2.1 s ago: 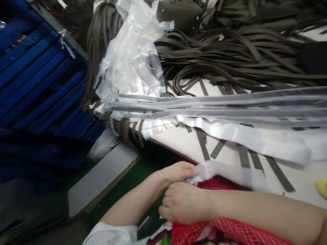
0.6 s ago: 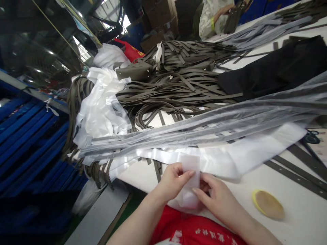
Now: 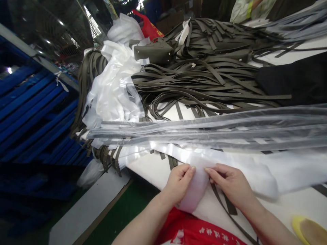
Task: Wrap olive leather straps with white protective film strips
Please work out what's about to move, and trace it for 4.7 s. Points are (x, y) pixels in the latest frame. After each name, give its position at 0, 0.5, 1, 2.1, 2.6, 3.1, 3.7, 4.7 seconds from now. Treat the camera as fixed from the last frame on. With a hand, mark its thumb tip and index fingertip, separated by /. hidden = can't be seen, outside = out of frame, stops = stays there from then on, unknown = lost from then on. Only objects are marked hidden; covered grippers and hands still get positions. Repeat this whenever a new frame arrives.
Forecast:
translucent white film sleeve: (196, 186) (200, 191) (203, 193) (208, 200) (205, 197) (207, 200) (208, 203) (210, 193)
left hand: (195, 167)/(190, 181) (188, 168)/(193, 158) (204, 181)/(203, 187) (205, 189)/(211, 193) (199, 181)/(204, 184) (203, 183)/(203, 190) (205, 191)/(208, 196) (202, 196)/(205, 202)
right hand: (206, 170)/(211, 182) (210, 174)/(211, 178) (212, 179)/(211, 180) (212, 177)/(211, 178) (214, 174)/(213, 179) (216, 188)/(217, 192) (216, 187)/(217, 192) (223, 171)/(219, 172)

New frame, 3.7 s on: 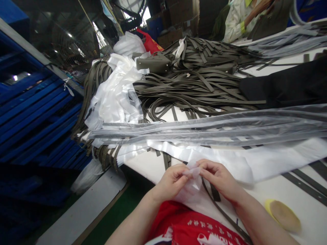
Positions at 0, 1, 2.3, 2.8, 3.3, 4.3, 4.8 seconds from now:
translucent white film sleeve: (192, 185) (194, 178) (189, 180) (186, 179) (180, 177) (167, 154) (162, 153)
left hand: (190, 176)/(193, 181) (187, 179)/(190, 184) (194, 171)/(198, 177) (188, 167)/(190, 171) (184, 169)/(186, 172) (167, 160)/(173, 169) unknown
right hand: (198, 171)/(200, 177) (206, 160)/(204, 162) (196, 157)/(199, 156) (195, 160)/(194, 160) (188, 164)/(190, 167) (173, 116)/(174, 119) (156, 121)/(161, 122)

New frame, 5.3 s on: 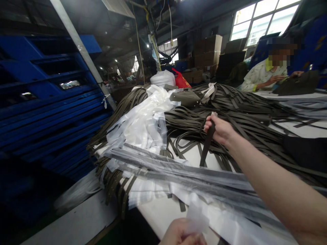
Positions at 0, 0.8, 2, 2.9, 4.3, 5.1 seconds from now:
translucent white film sleeve: (197, 219) outside outside outside outside outside
pair of olive leather straps: (210, 133) (269, 215) outside outside outside outside
left hand: (197, 234)/outside outside outside outside outside outside
right hand: (211, 114)/(208, 122) (254, 209)/(243, 202) outside outside outside outside

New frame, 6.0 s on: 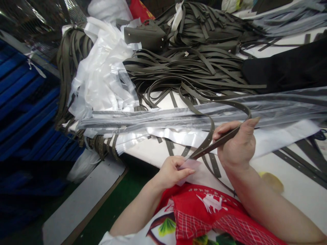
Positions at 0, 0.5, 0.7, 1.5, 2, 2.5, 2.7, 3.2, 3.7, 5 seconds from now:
translucent white film sleeve: (189, 169) (187, 165) (190, 162) (190, 170) (182, 170) (181, 169) (187, 163) (175, 167) (141, 191) (162, 182)
pair of olive leather straps: (239, 122) (239, 121) (232, 122) (195, 126) (203, 127) (197, 128) (198, 124) (187, 124) (176, 131) (175, 140)
left hand: (196, 172)/(192, 175) (194, 166)/(189, 173) (194, 165)/(194, 169) (185, 163)/(187, 168) (152, 150)/(154, 147) (185, 154)/(181, 167) (184, 151)/(180, 163) (176, 145)/(182, 159) (146, 167)/(146, 182) (155, 170)/(162, 182)
right hand: (261, 119)/(222, 133) (258, 118)/(222, 133) (245, 125)/(213, 137) (186, 161)/(183, 158) (195, 148)/(193, 149) (190, 147)/(189, 146) (189, 129)/(189, 134) (180, 131)/(172, 136) (174, 111)/(178, 127) (154, 161)/(151, 169)

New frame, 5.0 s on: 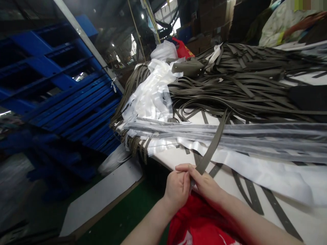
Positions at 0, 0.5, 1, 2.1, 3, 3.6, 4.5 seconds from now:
translucent white film sleeve: (192, 187) (198, 184) hidden (214, 176) (225, 178) (229, 156) (246, 122)
pair of olive leather straps: (213, 147) (225, 148) (245, 149) (260, 143) (269, 155) (326, 69) hidden
left hand: (187, 173)/(191, 189) (194, 175)/(195, 187) unknown
right hand: (191, 161)/(185, 169) (206, 161)/(192, 166) (228, 147)/(211, 157) (251, 128)/(235, 132) (262, 139)/(237, 142) (294, 59)/(245, 94) unknown

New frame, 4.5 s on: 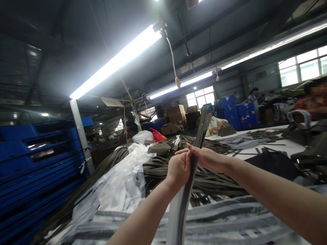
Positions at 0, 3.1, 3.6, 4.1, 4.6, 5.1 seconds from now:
translucent white film sleeve: (179, 211) (191, 201) (185, 195) (193, 199) stops
pair of olive leather straps: (194, 161) (191, 202) (185, 196) (193, 200) stops
right hand: (188, 143)/(182, 157) (254, 205)/(255, 204) (262, 213)/(246, 198) unknown

